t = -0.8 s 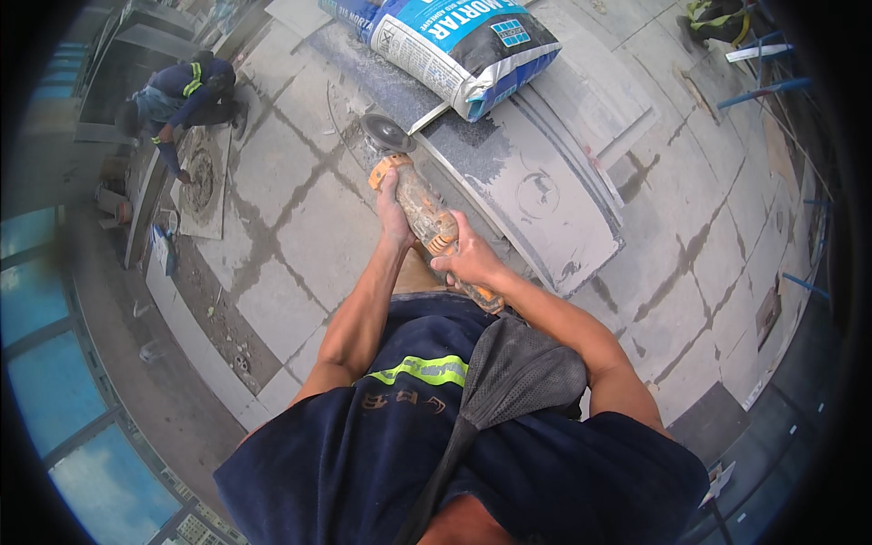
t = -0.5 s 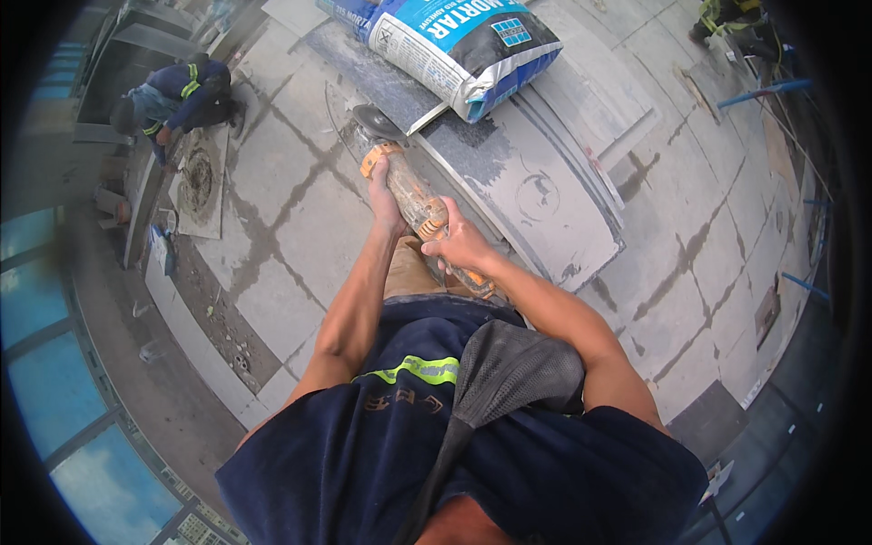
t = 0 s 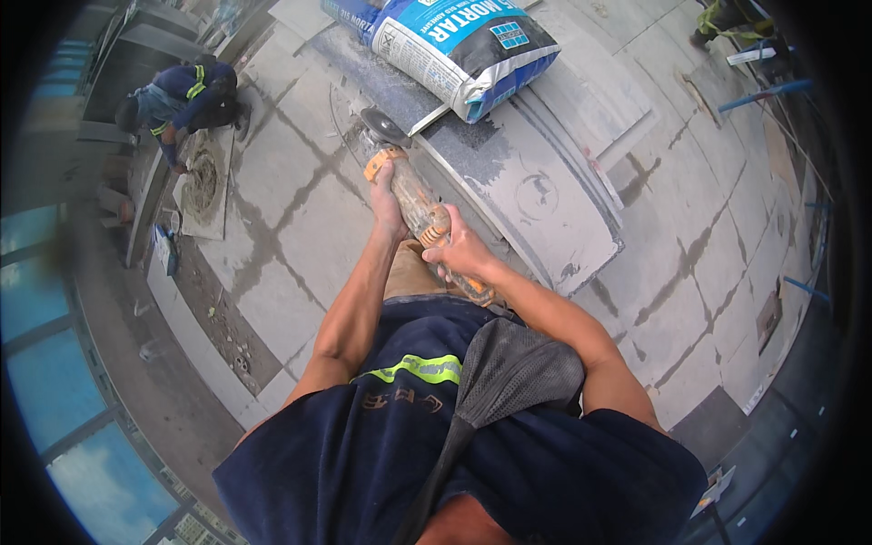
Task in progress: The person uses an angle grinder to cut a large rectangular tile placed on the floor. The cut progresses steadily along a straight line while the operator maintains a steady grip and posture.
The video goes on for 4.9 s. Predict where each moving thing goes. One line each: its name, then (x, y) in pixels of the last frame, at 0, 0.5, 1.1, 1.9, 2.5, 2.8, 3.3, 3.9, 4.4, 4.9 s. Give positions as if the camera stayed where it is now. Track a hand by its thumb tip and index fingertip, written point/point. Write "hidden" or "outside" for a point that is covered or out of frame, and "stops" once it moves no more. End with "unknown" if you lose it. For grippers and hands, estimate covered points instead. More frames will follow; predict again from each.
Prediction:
left hand: (385, 162)/(406, 165) (386, 169)/(408, 171) (368, 152)/(393, 154) (375, 154)/(399, 157) (382, 155)/(401, 157) stops
right hand: (425, 255)/(436, 209) (427, 264)/(443, 215) (410, 245)/(429, 196) (418, 245)/(431, 197) stops

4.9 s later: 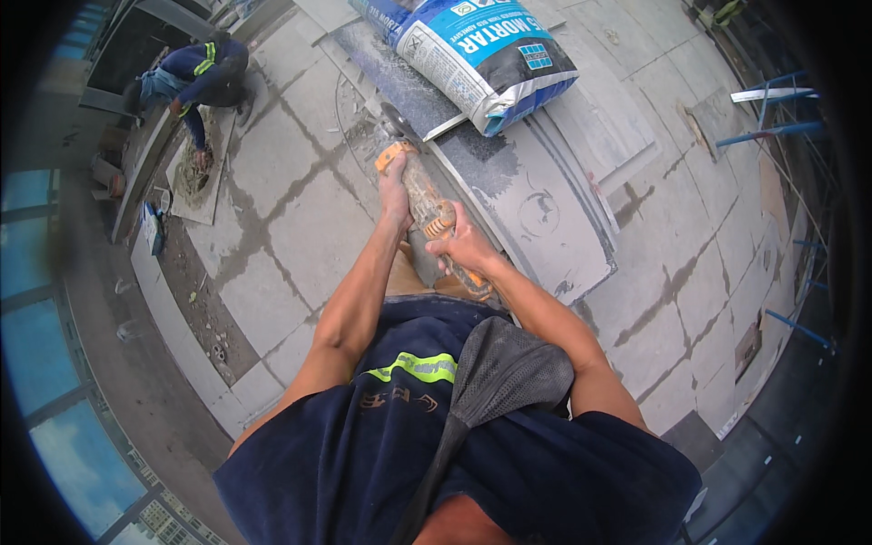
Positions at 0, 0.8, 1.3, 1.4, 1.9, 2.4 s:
orange angle grinder: (425, 199) (432, 201) (385, 232) (377, 233) (362, 234) (356, 230)
left hand: (394, 154)/(410, 158) (402, 159)/(418, 163) (344, 200)/(373, 199) (336, 203)/(363, 200) (333, 204)/(354, 203) (332, 200)/(355, 200)
right hand: (426, 247)/(439, 206) (434, 253)/(448, 209) (408, 285)/(411, 232) (400, 284)/(403, 229) (375, 290)/(386, 236) (364, 288)/(376, 234)

